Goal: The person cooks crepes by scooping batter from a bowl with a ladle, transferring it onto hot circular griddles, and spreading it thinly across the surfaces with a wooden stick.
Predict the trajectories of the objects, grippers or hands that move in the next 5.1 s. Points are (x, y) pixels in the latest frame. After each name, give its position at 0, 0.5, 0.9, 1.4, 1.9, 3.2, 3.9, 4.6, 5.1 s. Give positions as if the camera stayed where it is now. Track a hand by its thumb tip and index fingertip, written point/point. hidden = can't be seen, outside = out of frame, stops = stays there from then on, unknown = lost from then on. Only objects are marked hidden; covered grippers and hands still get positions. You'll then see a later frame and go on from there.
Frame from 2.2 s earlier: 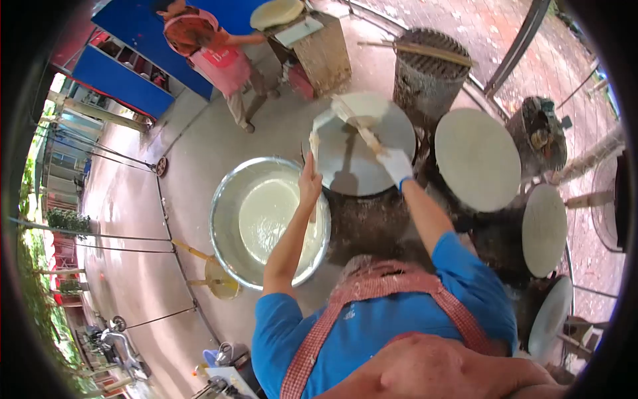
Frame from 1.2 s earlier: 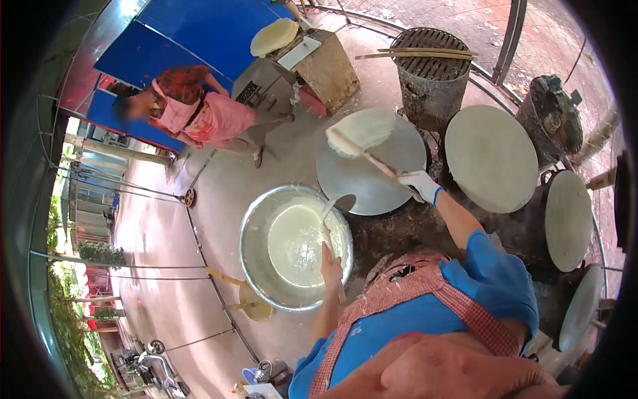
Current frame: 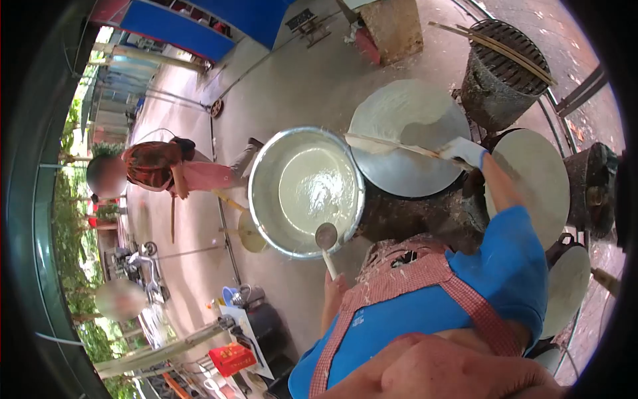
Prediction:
metal ladle with white handle: (328, 259) (328, 268) (322, 274) (308, 269) (306, 276) (332, 268) (320, 272) (339, 208) (364, 219)
wooden spreading stick: (399, 146) (404, 163) (406, 163) (388, 205) (395, 214) (464, 159) (413, 176) (434, 169) (421, 203)
left hand: (342, 274)/(335, 266) (342, 282)/(336, 276) (334, 288)/(331, 283) (315, 282)/(311, 275) (309, 290)/(310, 282) (332, 280)/(328, 286) (321, 283)/(317, 291) (342, 212)/(337, 222) (365, 218)/(367, 232)
right hand: (446, 158)/(444, 160) (460, 167)/(460, 166) (455, 162)/(453, 159) (399, 241)/(404, 230) (404, 242)/(412, 236) (466, 192)/(470, 185) (431, 211)/(429, 209) (455, 207)/(460, 203) (440, 243)/(444, 238)

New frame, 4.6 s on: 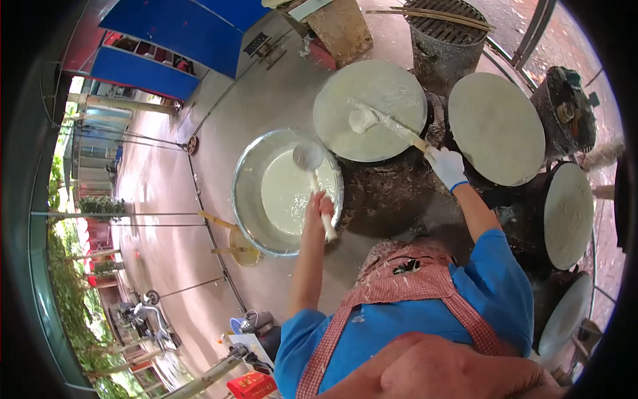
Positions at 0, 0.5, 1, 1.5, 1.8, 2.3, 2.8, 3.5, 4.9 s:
metal ladle with white handle: (316, 187) (340, 185) (291, 238) (301, 236) (299, 224) (134, 227) (219, 194) (501, 346) (583, 283)
wooden spreading stick: (397, 128) (392, 158) (341, 175) (308, 224) (316, 221) (194, 154) (305, 198) (467, 366) (571, 338)
left hand: (320, 190)/(317, 200) (341, 184)/(346, 198) (292, 243)/(294, 235) (306, 237)/(306, 238) (302, 221)/(302, 224) (137, 232)/(136, 219) (222, 199)/(223, 202) (502, 340)/(499, 351) (576, 277)/(585, 280)
right hand: (428, 156)/(432, 153) (423, 192)/(426, 186) (367, 183)/(374, 172) (325, 226)/(334, 219) (336, 238)/(350, 234) (248, 188)/(253, 173) (337, 246)/(347, 245) (422, 385)/(421, 383) (557, 345)/(556, 345)

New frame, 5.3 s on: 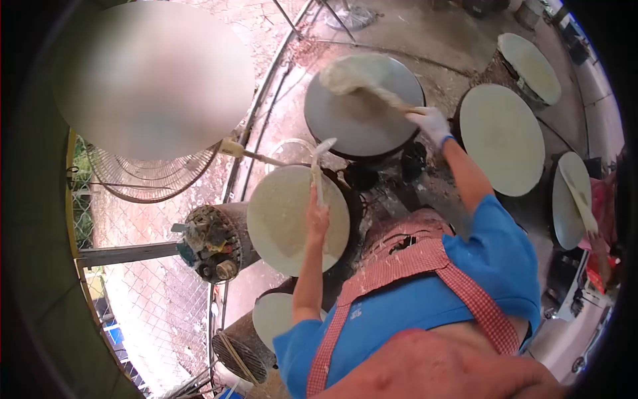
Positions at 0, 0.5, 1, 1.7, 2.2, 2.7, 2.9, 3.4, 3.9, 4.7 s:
metal ladle with white handle: (317, 180) (321, 196) (331, 219) (336, 238) (341, 253) (336, 268) (332, 271) (336, 294) (342, 288) (344, 262)
wooden spreading stick: (387, 97) (380, 86) (368, 102) (359, 106) (371, 116) (396, 125) (459, 133) (412, 148) (396, 157) (403, 132)
left hand: (326, 213)/(313, 191) (335, 214)/(315, 195) (351, 236)/(328, 226) (360, 250)/(340, 242) (363, 261)/(344, 256) (357, 278)/(338, 272) (348, 282)/(331, 271) (348, 309)/(334, 291) (354, 302)/(342, 288) (353, 275)/(347, 265)
right hand: (410, 118)/(406, 112) (411, 106)/(406, 102) (405, 105)/(401, 107) (401, 97)/(401, 101) (413, 94)/(410, 99) (449, 109)/(441, 109) (491, 155)/(485, 150) (432, 187)/(433, 181) (414, 174)/(413, 168) (426, 158)/(427, 153)

